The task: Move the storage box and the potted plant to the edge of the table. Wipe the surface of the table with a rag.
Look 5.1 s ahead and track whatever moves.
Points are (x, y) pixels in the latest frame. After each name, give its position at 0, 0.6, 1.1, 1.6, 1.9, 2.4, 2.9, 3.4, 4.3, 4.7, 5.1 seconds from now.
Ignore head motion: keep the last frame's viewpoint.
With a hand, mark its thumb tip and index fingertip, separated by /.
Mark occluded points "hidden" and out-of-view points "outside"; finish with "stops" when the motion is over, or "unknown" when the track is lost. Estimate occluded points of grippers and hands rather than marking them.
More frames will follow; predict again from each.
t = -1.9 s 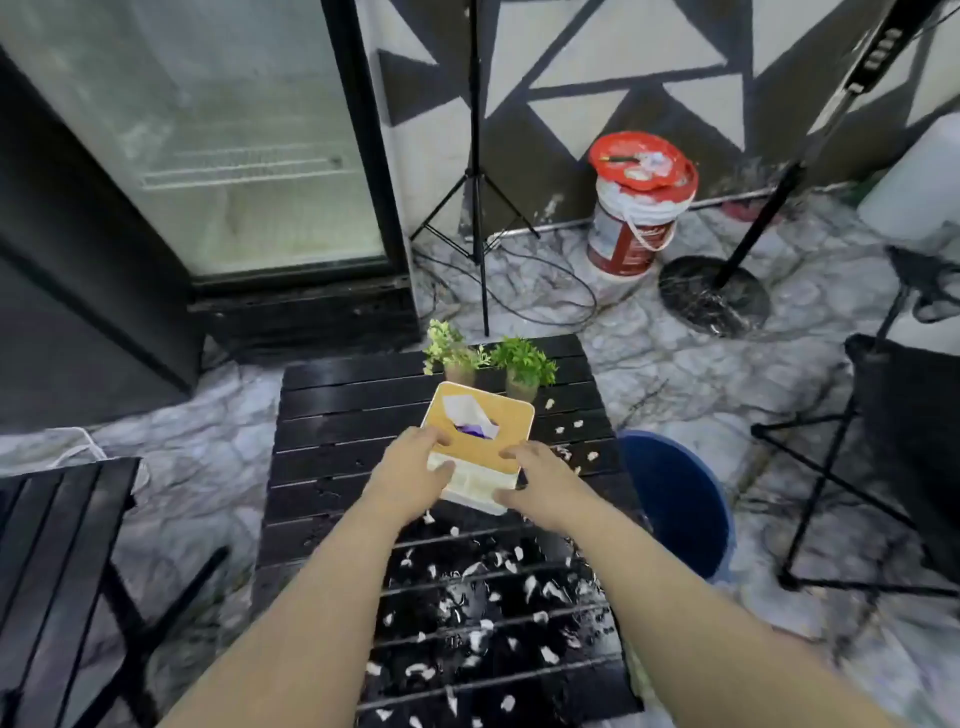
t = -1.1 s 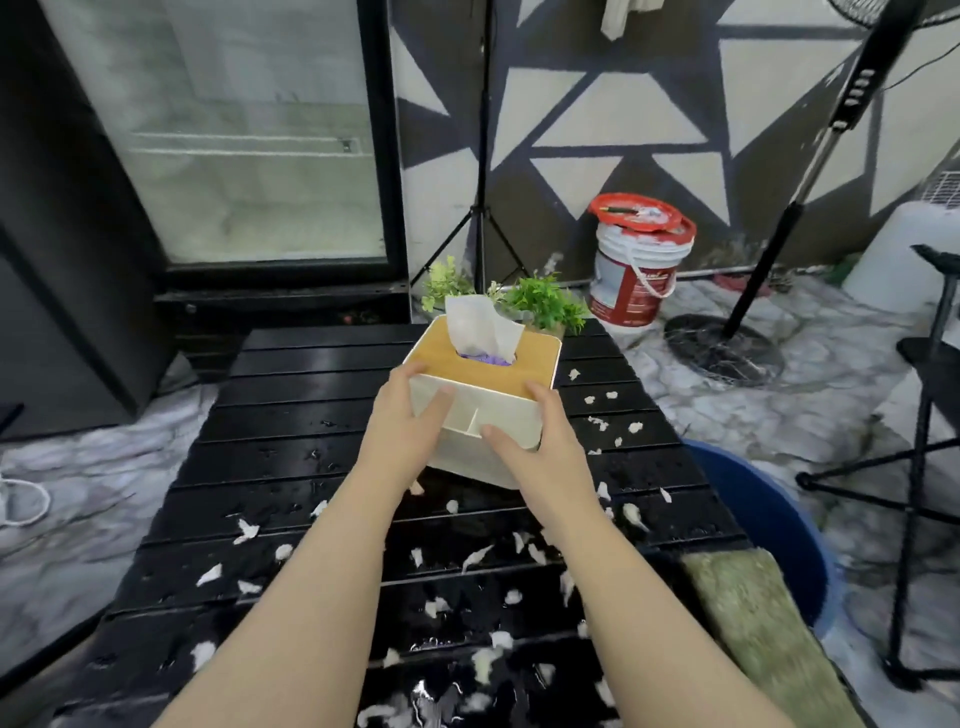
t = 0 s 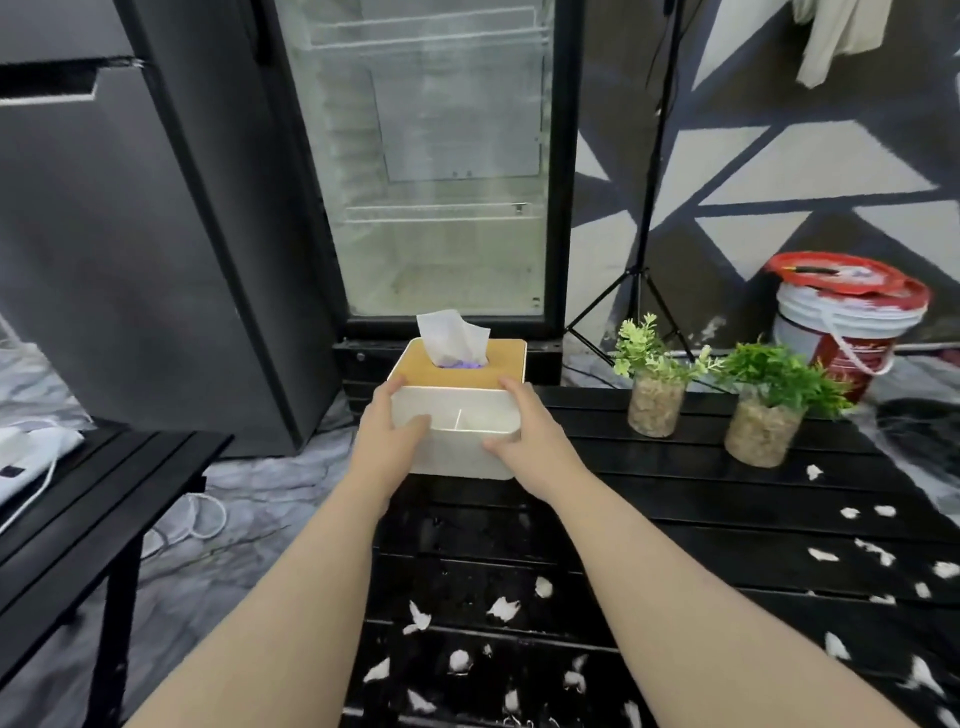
light green potted plant: (654, 384) (654, 384) (657, 386) (567, 382) (555, 389) stops
dark green potted plant: (771, 404) (771, 404) (766, 399) (660, 383) (626, 388) stops
pile of white scraps: (562, 645) (562, 645) (562, 645) (562, 645) (562, 645) (562, 645) (562, 645) (562, 645) (562, 645) outside outside
left hand: (424, 412)/(404, 370) (659, 416)/(631, 397) (688, 395)/(645, 374) (591, 386)/(560, 375) (581, 401)/(547, 382) (608, 481)/(594, 453) outside outside outside outside outside
right hand: (486, 433)/(499, 371) (786, 428)/(796, 433) (736, 409)/(774, 390) (640, 393)/(665, 369) (602, 403)/(630, 372) (775, 495)/(766, 470) outside outside outside outside outside

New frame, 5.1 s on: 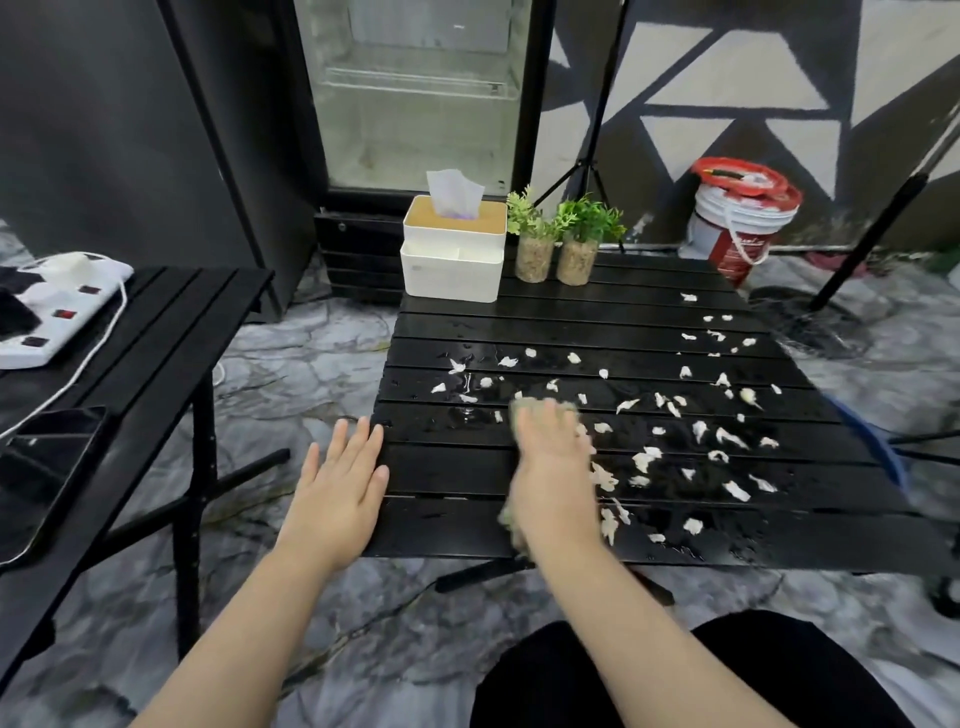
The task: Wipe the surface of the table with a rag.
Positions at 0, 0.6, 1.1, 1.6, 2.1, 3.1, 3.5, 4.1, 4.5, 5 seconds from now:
olive green rag: (537, 468) (526, 485) (555, 479) (467, 397) (456, 392) (527, 357) (473, 355) (562, 338) (512, 486) (677, 490)
pile of white scraps: (660, 435) (662, 437) (664, 436) (659, 439) (666, 443) (694, 422) (691, 428) (688, 439) (661, 435) (695, 422)
left hand: (379, 462)/(374, 419) (379, 462)/(376, 420) (391, 428)/(383, 389) (402, 394)/(398, 361) (400, 395)/(396, 360) (432, 351)/(428, 323) (430, 352)/(428, 324) (435, 354)/(431, 322) (443, 472)/(423, 427) (446, 469)/(434, 425)
right hand: (529, 465)/(517, 410) (537, 456)/(530, 402) (543, 453)/(534, 406) (465, 396)/(448, 347) (420, 384)/(422, 342) (512, 333)/(513, 310) (464, 337)/(461, 310) (565, 305)/(564, 273) (472, 492)/(468, 453) (682, 459)/(670, 406)

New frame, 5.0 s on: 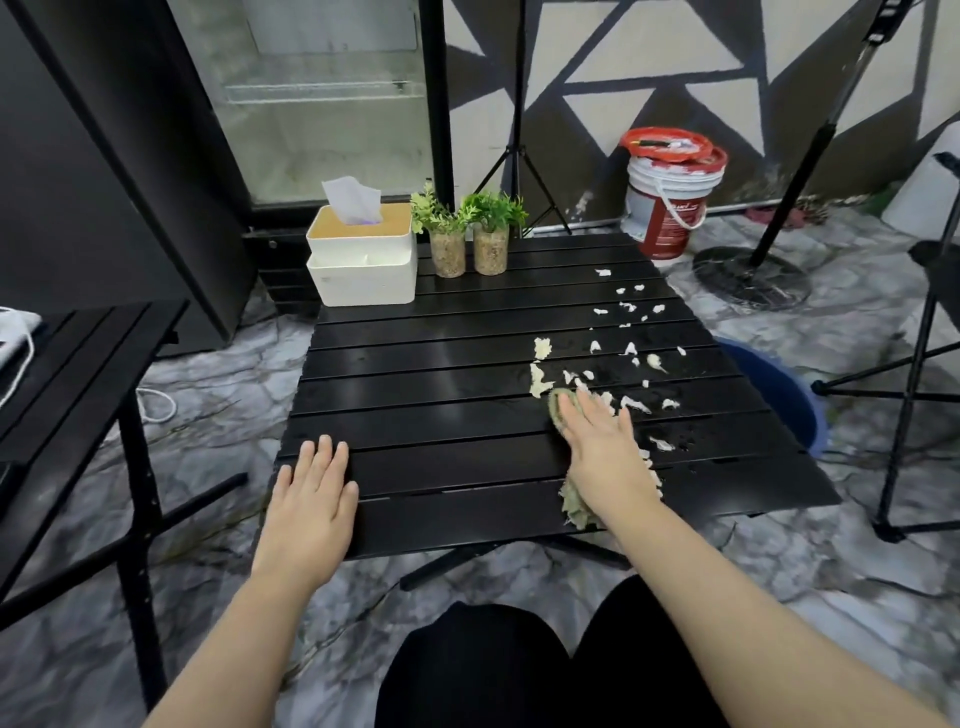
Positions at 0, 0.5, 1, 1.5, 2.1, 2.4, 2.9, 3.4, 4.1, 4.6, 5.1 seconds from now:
olive green rag: (578, 462) (549, 466) (537, 474) (488, 379) (561, 359) (512, 387) (587, 391) (656, 516) (631, 506) (676, 447) (646, 446)
pile of white scraps: (615, 393) (611, 412) (624, 403) (622, 402) (631, 360) (635, 395) (640, 345) (643, 395) (636, 394) (630, 362) (641, 358)
left hand: (350, 474)/(339, 433) (417, 470)/(409, 428) (417, 470)/(409, 429) (423, 371)/(414, 343) (420, 380)/(410, 350) (418, 380)/(410, 349) (454, 377)/(442, 349) (555, 418)/(539, 388) (559, 420)/(542, 390) (574, 427)/(543, 389) (577, 426)/(546, 390)
right hand: (580, 432)/(566, 383) (525, 449)/(519, 408) (502, 467)/(490, 426) (493, 366)/(488, 320) (565, 342)/(560, 304) (479, 364)/(474, 334) (574, 367)/(543, 337) (667, 567)/(628, 535) (629, 547)/(599, 492) (638, 421)/(606, 401) (632, 491)/(601, 443)

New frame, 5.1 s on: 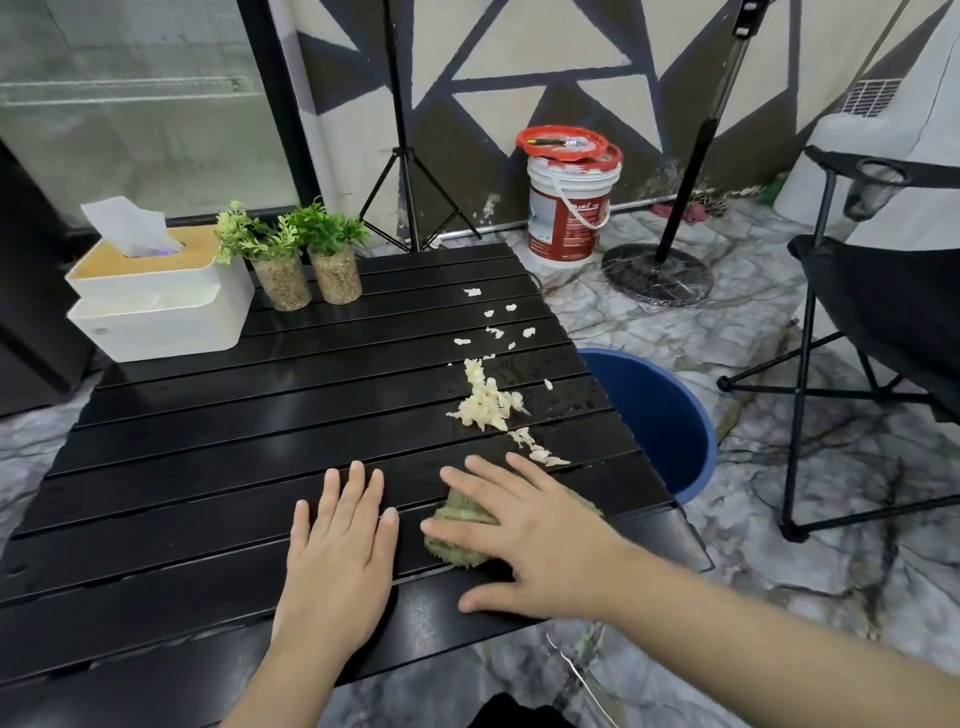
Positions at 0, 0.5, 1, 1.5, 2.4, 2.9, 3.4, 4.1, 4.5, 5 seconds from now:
olive green rag: (483, 528) (491, 524) (504, 437) (476, 481) (494, 325) (508, 267) (465, 316) (469, 329) (514, 310) (476, 306)
pile of white scraps: (489, 405) (490, 402) (485, 389) (490, 385) (482, 368) (482, 368) (488, 363) (489, 358) (493, 367) (495, 370)
left hand: (385, 520)/(371, 459) (384, 521)/(372, 458) (397, 485)/(378, 436) (393, 392)/(382, 359) (392, 340)/(388, 313) (394, 346)/(390, 315) (396, 343)/(392, 316) (399, 344)/(392, 317) (401, 348)/(392, 321) (390, 348)/(383, 321)
right hand: (460, 598)/(431, 528) (484, 564)/(444, 532) (503, 446)/(478, 433) (477, 490)/(444, 473) (500, 288)/(478, 257) (492, 247)/(483, 229) (464, 326)/(437, 311) (467, 334)/(437, 320) (498, 309)/(482, 291) (463, 300)/(446, 286)

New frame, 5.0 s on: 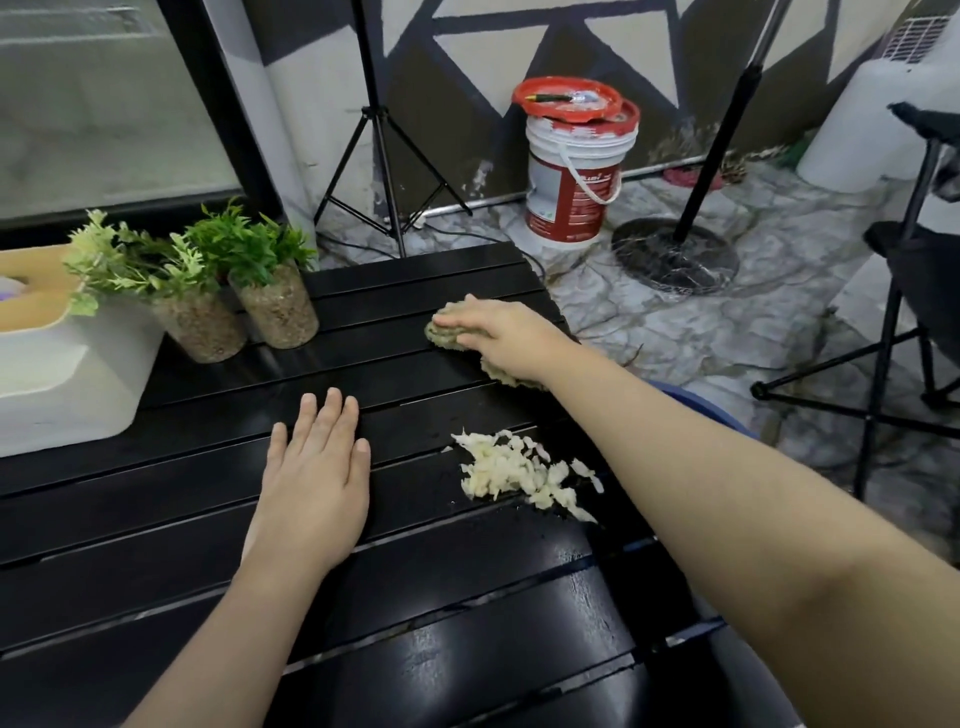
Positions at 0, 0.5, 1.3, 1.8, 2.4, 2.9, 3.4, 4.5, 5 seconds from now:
olive green rag: (480, 345) (506, 360) (504, 671) (466, 533) (519, 552) (591, 464) (655, 407) (527, 467) (509, 461)
pile of white scraps: (518, 468) (525, 504) (516, 537) (543, 506) (634, 480) (675, 463) hidden hidden hidden
left hand: (358, 434)/(347, 386) (359, 434)/(346, 386) (332, 511)/(323, 451) (329, 518)/(319, 456) (332, 512)/(326, 455) (452, 469)/(438, 416) (452, 467)/(441, 414) (363, 497)/(345, 440) (362, 497)/(344, 440)
right hand: (462, 339)/(437, 317) (482, 346)/(454, 316) (476, 625)/(452, 557) (446, 566)/(419, 501) (436, 593)/(433, 526) (543, 487)/(538, 428) (668, 384)/(658, 346) (478, 467)/(455, 442) (455, 451)/(449, 404)

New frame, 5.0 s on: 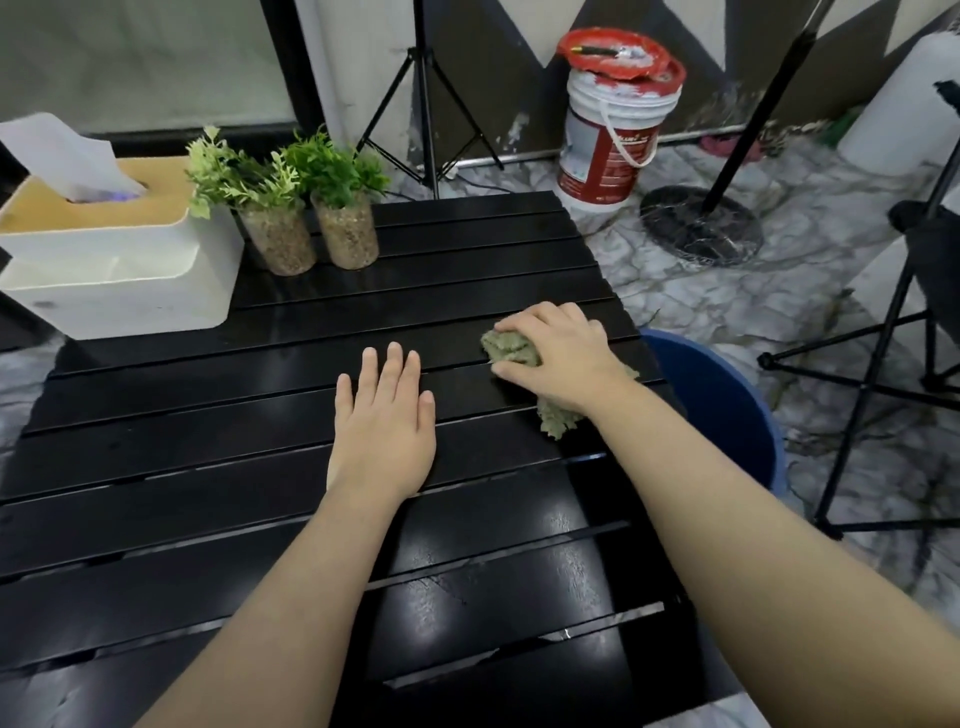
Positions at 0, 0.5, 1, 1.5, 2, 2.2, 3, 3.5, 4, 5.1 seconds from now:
olive green rag: (543, 375) (542, 374) (540, 376) (555, 368) (573, 369) (585, 356) (558, 383) (561, 379) (633, 386) (627, 380)
left hand: (423, 389)/(407, 345) (423, 390)/(407, 345) (423, 389)/(409, 344) (422, 392)/(406, 347) (423, 391)/(407, 346) (422, 390)/(406, 346) (421, 392)/(407, 347) (422, 391)/(408, 347) (390, 418)/(387, 373) (407, 423)/(394, 374)
right hand: (499, 362)/(495, 325) (517, 339)/(495, 340) (502, 338)/(492, 341) (474, 355)/(461, 356) (517, 358)/(499, 354) (531, 363)/(504, 346) (498, 361)/(502, 361) (482, 350)/(484, 356) (584, 330)/(585, 331) (578, 378)/(584, 338)

